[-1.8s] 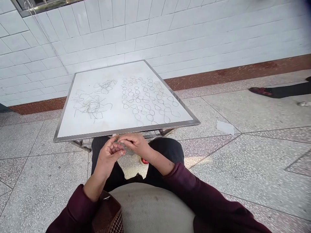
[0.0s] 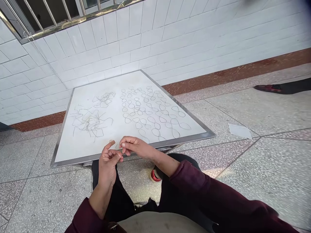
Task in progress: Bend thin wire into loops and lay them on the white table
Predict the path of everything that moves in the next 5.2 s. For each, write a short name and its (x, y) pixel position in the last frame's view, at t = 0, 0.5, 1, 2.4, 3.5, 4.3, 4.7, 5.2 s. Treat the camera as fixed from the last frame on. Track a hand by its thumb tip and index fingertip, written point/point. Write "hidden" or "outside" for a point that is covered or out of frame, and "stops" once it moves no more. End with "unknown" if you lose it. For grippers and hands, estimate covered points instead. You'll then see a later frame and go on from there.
thin dark wire piece: (119, 150) (119, 151) (117, 153) (118, 161) (117, 162) stops
left hand: (122, 151)/(114, 141) (123, 152)/(115, 141) (120, 154)/(110, 141) (112, 155)/(110, 147) (114, 161)/(110, 151) stops
right hand: (121, 144)/(121, 148) (118, 147)/(119, 150) (117, 148)/(117, 150) (119, 162)/(124, 159) (119, 163)/(120, 160) (120, 165)/(116, 161) (119, 163)/(116, 159) (119, 166)/(117, 163)

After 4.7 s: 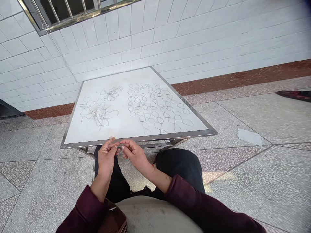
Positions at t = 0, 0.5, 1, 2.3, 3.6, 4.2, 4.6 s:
left hand: (118, 144)/(115, 138) (118, 144)/(116, 138) (118, 144)/(115, 138) (119, 146)/(116, 140) (119, 146)/(117, 141) (120, 148)/(117, 143) (121, 150)/(118, 144)
right hand: (122, 147)/(120, 144) (122, 149)/(120, 147) (123, 150)/(120, 148) (124, 150)/(123, 150) (124, 148)/(124, 150) (124, 151)/(125, 152) (125, 153)/(124, 154)

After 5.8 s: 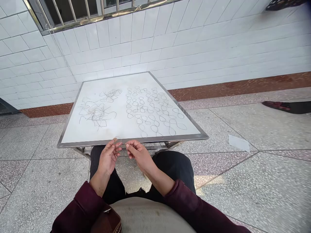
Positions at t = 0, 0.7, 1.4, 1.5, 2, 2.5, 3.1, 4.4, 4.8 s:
thin dark wire piece: (123, 145) (120, 147) (120, 150) (121, 150) (120, 150) (121, 146) (126, 102) (126, 93) (121, 91)
left hand: (115, 144)/(116, 139) (119, 147)/(114, 138) (121, 149)/(116, 140) (121, 150)/(116, 140) (118, 149)/(114, 141) (118, 144)/(114, 138) (125, 168)/(130, 165) unknown
right hand: (125, 144)/(127, 146) (123, 147)/(121, 147) (122, 150)/(121, 148) (121, 151)/(121, 149) (122, 149)/(121, 148) (123, 144)/(122, 144) (126, 99)/(127, 100) (127, 91)/(128, 92) (127, 102)/(124, 103)

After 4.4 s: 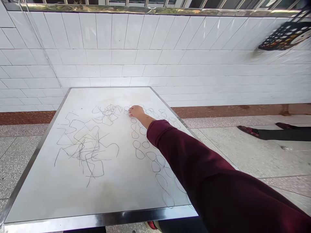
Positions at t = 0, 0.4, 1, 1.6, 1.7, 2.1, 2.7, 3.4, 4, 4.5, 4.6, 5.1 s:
thin dark wire piece: (114, 145) (114, 145) (114, 145) (103, 142) (104, 142) (128, 200) hidden hidden hidden hidden hidden hidden
right hand: (128, 109)/(129, 110) (134, 131)/(129, 132) (114, 175)/(109, 174) (102, 145)/(104, 142) (106, 145)/(106, 145) (125, 188)/(124, 185) outside unknown

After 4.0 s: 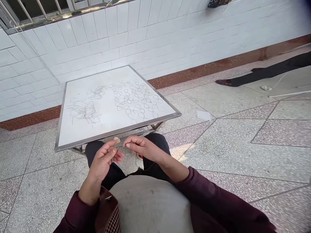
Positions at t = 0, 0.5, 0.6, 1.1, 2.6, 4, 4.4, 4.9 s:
thin dark wire piece: (136, 159) (134, 160) (133, 159) (129, 158) (120, 156) (120, 152) (120, 150) (121, 147)
left hand: (116, 148)/(118, 141) (116, 155)/(115, 141) (116, 156)/(113, 140) (113, 151)/(108, 137) (117, 157)/(119, 147) (116, 154)/(120, 140) (115, 151)/(115, 136) (111, 149)/(109, 136)
right hand: (126, 144)/(124, 147) (124, 149)/(124, 152) (124, 148)/(124, 151) (122, 147)/(122, 150) (118, 156)/(119, 160) (122, 148)/(124, 155) (122, 146)/(123, 152) (128, 139)/(123, 147)

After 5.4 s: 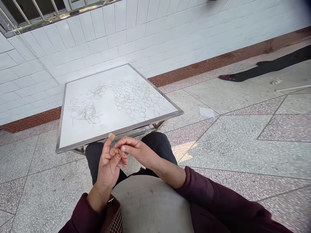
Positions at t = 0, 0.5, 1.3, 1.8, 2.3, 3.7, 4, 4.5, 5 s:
thin dark wire piece: (113, 162) (117, 154) (116, 152) (117, 150) (115, 150) (116, 149) (115, 148) (115, 147) (113, 145)
left hand: (119, 152)/(111, 135) (117, 150)/(110, 137) (116, 153)/(110, 138) (117, 154)/(113, 140) (110, 155)/(104, 139) (115, 152)/(113, 139) (112, 152)/(113, 141) (113, 148)/(106, 138) (112, 145)/(106, 138)
right hand: (121, 146)/(116, 146) (118, 146)/(117, 150) (115, 147)/(118, 151) (117, 147)/(118, 149) (118, 145)/(121, 148) (117, 145)/(118, 149) (117, 145)/(118, 150) (116, 143)/(116, 148) (114, 143)/(115, 145)

